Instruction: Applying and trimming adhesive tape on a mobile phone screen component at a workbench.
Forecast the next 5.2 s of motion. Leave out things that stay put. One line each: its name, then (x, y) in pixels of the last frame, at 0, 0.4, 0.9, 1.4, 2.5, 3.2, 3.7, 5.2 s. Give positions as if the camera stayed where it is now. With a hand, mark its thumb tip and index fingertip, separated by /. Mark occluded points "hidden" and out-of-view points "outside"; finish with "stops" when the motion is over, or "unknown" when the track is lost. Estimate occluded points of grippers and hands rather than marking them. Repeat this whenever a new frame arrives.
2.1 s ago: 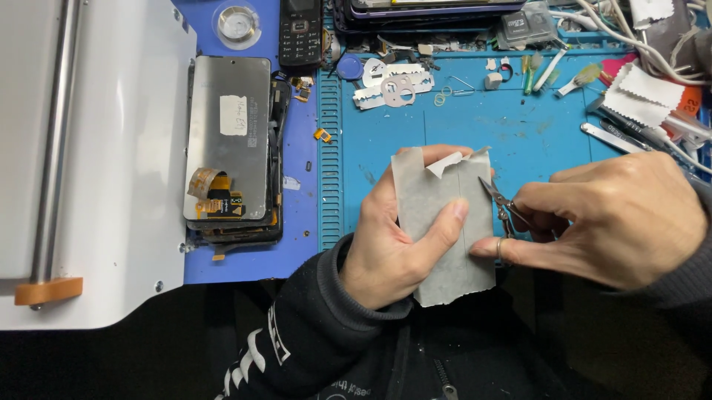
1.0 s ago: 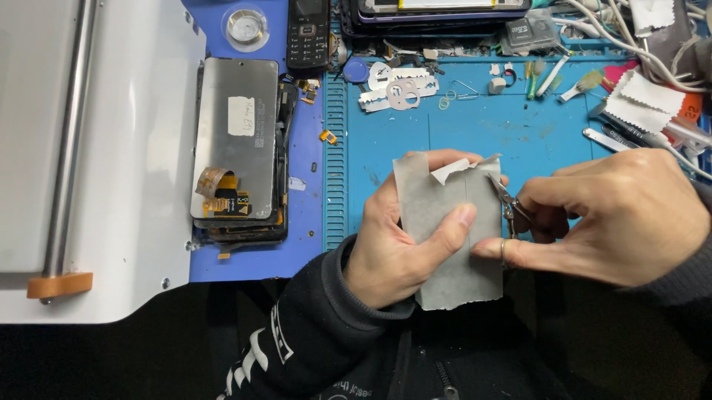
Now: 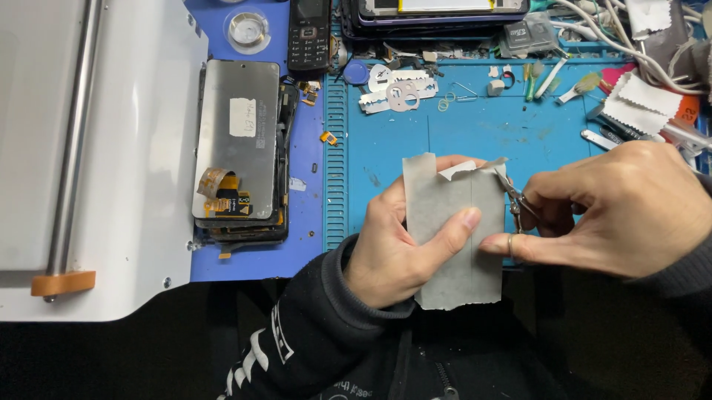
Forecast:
left hand: (472, 217)/(471, 169) (472, 220)/(475, 173) (466, 217)/(477, 169) (473, 225)/(481, 188) (474, 225)/(479, 179) (474, 217)/(476, 171) (472, 223)/(479, 181) (484, 237)/(504, 212)
right hand: (481, 247)/(530, 218) (497, 249)/(544, 221) (521, 264)/(552, 228) (501, 255)/(539, 219) (490, 259)/(525, 202) (496, 244)/(543, 212) (524, 241)/(558, 199) (554, 281)/(544, 240)

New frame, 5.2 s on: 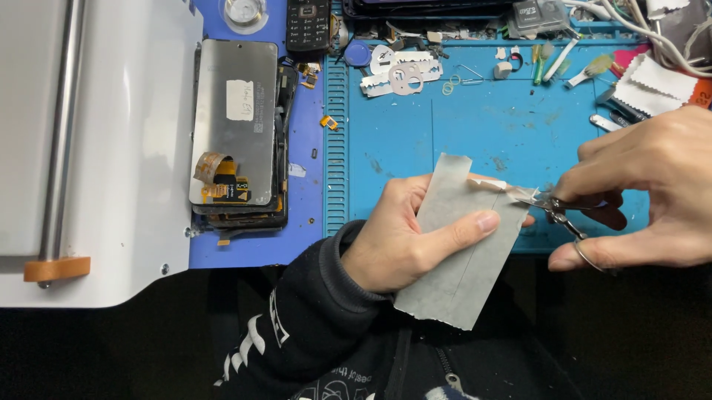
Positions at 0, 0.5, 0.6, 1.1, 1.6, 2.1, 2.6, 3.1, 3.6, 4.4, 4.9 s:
left hand: (490, 222)/(511, 195) (488, 221)/(507, 201) (490, 222)/(508, 202) (490, 220)/(508, 200) (495, 229)/(511, 212) (490, 225)/(508, 208) (490, 226)/(509, 210) (496, 232)/(509, 218) (493, 227)/(510, 212) stops
right hand: (559, 267)/(549, 224) (571, 262)/(566, 224) (573, 260)/(564, 221) (587, 264)/(585, 218) (573, 266)/(575, 229) (590, 254)/(581, 222) (614, 247)/(596, 209) (584, 258)/(587, 220) (587, 248)/(573, 217) (588, 258)/(576, 220) (577, 256)/(561, 214)

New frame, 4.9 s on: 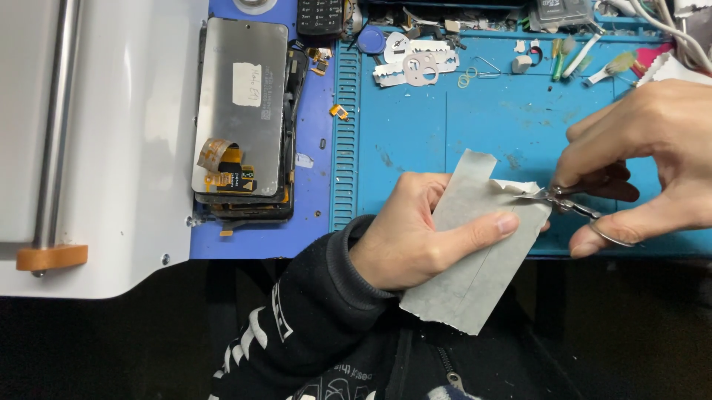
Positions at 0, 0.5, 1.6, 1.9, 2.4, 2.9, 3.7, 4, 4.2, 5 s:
left hand: (511, 223)/(529, 208) (509, 223)/(526, 209) (508, 225)/(525, 210) (508, 230)/(525, 215) (509, 224)/(526, 211) (505, 220)/(524, 208) (510, 228)/(526, 221) (512, 228)/(526, 221) (509, 230)/(525, 219) (509, 232)/(518, 220)
right hand: (587, 253)/(572, 210) (589, 251)/(584, 209) (592, 263)/(595, 220) (591, 255)/(588, 217) (592, 247)/(582, 217) (584, 245)/(585, 215) (616, 240)/(597, 210) (620, 247)/(596, 213) (601, 249)/(583, 213) (606, 240)/(575, 211)

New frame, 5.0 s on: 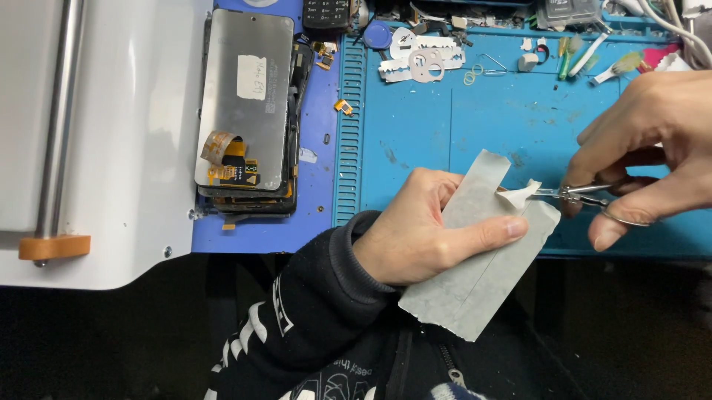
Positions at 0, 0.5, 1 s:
right hand: (611, 240)/(579, 210) (590, 240)/(578, 204) (566, 246)/(549, 196)

